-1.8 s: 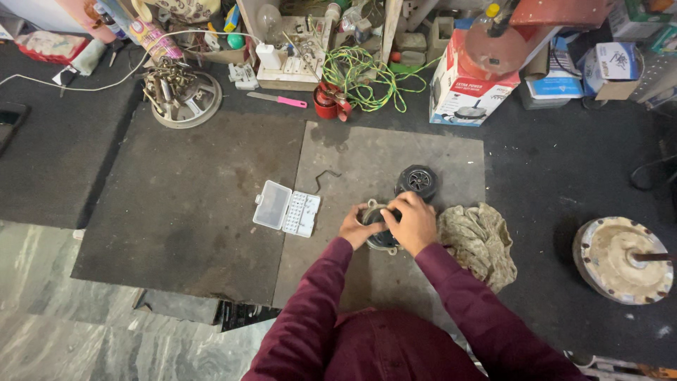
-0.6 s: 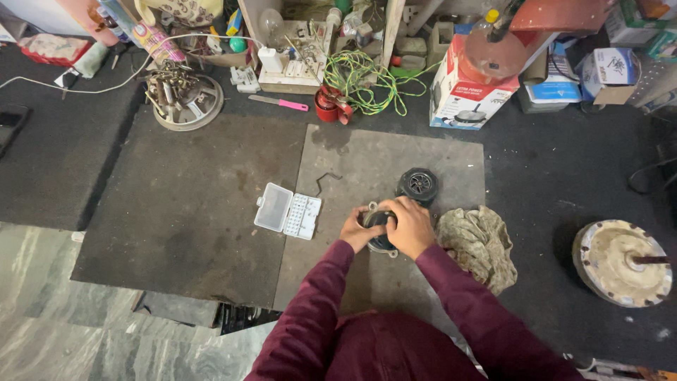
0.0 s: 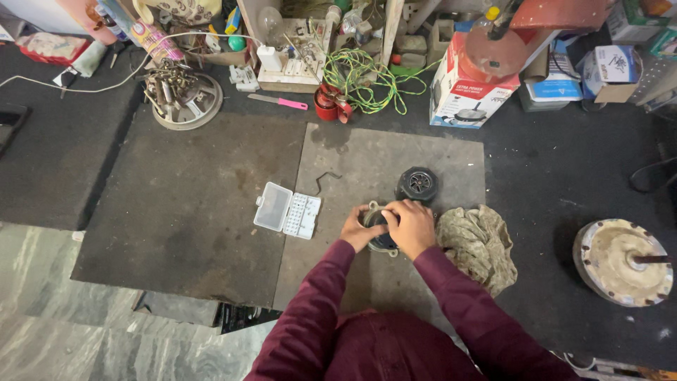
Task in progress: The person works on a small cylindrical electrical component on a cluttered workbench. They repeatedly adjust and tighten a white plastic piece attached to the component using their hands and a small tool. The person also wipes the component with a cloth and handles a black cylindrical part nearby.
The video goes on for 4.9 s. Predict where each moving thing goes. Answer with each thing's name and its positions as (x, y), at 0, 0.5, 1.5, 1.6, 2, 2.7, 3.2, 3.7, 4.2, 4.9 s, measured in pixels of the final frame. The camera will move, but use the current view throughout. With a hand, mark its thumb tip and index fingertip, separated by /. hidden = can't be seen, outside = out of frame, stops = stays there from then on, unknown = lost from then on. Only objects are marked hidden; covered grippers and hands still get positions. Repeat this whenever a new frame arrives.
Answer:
round motor with black top and metal flange: (381, 230) (395, 231) (398, 231) (399, 231) (398, 230) (398, 229) (396, 229) stops
left hand: (385, 229)/(368, 208) (406, 239)/(362, 204) (413, 244)/(377, 205) (411, 242)/(377, 204) (412, 244)/(377, 205) (410, 244)/(377, 206) (408, 240)/(374, 205) (407, 240)/(376, 207) (404, 240)/(375, 208) (402, 238)/(374, 207)
right hand: (384, 213)/(387, 211) (405, 227)/(405, 221) (412, 230)/(414, 222) (411, 233)/(416, 217) (417, 236)/(416, 230) (413, 229)/(418, 223) (413, 230)/(415, 221) (412, 232)/(412, 223) (412, 227)/(415, 216) (408, 227)/(405, 225)

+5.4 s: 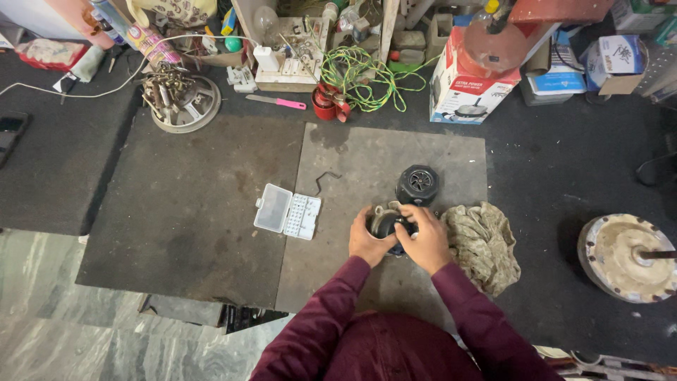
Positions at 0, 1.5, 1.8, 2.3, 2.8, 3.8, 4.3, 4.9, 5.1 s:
bent metal clamp strip: (326, 176) (326, 176) (326, 176) (326, 176) (326, 176) (384, 169) (385, 191) (386, 221) (386, 220)
left hand: (397, 235)/(368, 208) (384, 231)/(366, 215) (378, 235)/(360, 217) (372, 224)/(361, 217) (385, 230)/(370, 218) (381, 225)/(362, 214) (371, 218)/(353, 210) stops
right hand: (399, 226)/(403, 211) (437, 218)/(440, 210) (450, 209)/(459, 199) (378, 187)/(376, 181) (363, 198)/(355, 179) (397, 191)/(404, 171) (395, 233)/(392, 226) (392, 246)/(385, 237) (396, 251)/(386, 242)

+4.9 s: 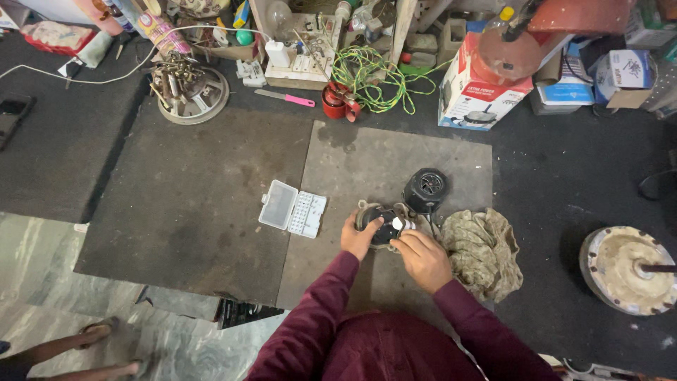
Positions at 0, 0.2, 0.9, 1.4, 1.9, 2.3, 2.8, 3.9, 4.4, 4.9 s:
bent metal clamp strip: (403, 224) (401, 224) (393, 222) (391, 221) (395, 221) (393, 221) (410, 255) (418, 221) (386, 219) (383, 219)
right hand: (401, 249)/(395, 240) (404, 254)/(394, 245) (403, 250)/(397, 243) (407, 246)/(403, 241) (404, 251)/(400, 244) (404, 250)/(401, 244) (400, 249)/(401, 239) (413, 225)/(419, 209) (392, 230)/(391, 216) (391, 226)/(392, 213)

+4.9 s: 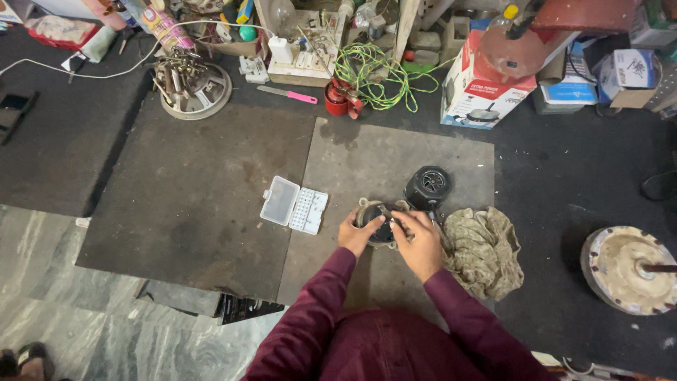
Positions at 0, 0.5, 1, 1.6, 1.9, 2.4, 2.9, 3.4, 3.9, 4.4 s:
black cylindrical vented cover: (428, 186) (428, 186) (428, 186) (428, 186) (428, 186) (428, 186) (428, 186) (428, 186) (428, 186) (436, 200)
right hand: (393, 225)/(394, 212) (396, 223)/(388, 210) (409, 232)/(398, 210) (403, 228)/(404, 207) (401, 224)/(404, 214) (402, 223)/(401, 211) (397, 220)/(404, 213) (400, 227)/(402, 213) (423, 223)/(417, 218) (439, 236)/(439, 228)

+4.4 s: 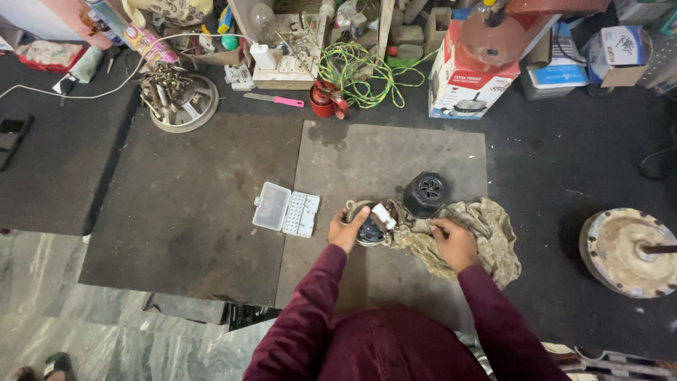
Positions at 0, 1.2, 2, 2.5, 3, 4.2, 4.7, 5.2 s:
right hand: (433, 229)/(433, 221) (371, 216)/(366, 202) (362, 212)/(362, 207) (364, 212)/(366, 205) (363, 205)/(366, 205) (362, 213)/(362, 208) (358, 211)/(366, 201) (364, 209)/(371, 206)

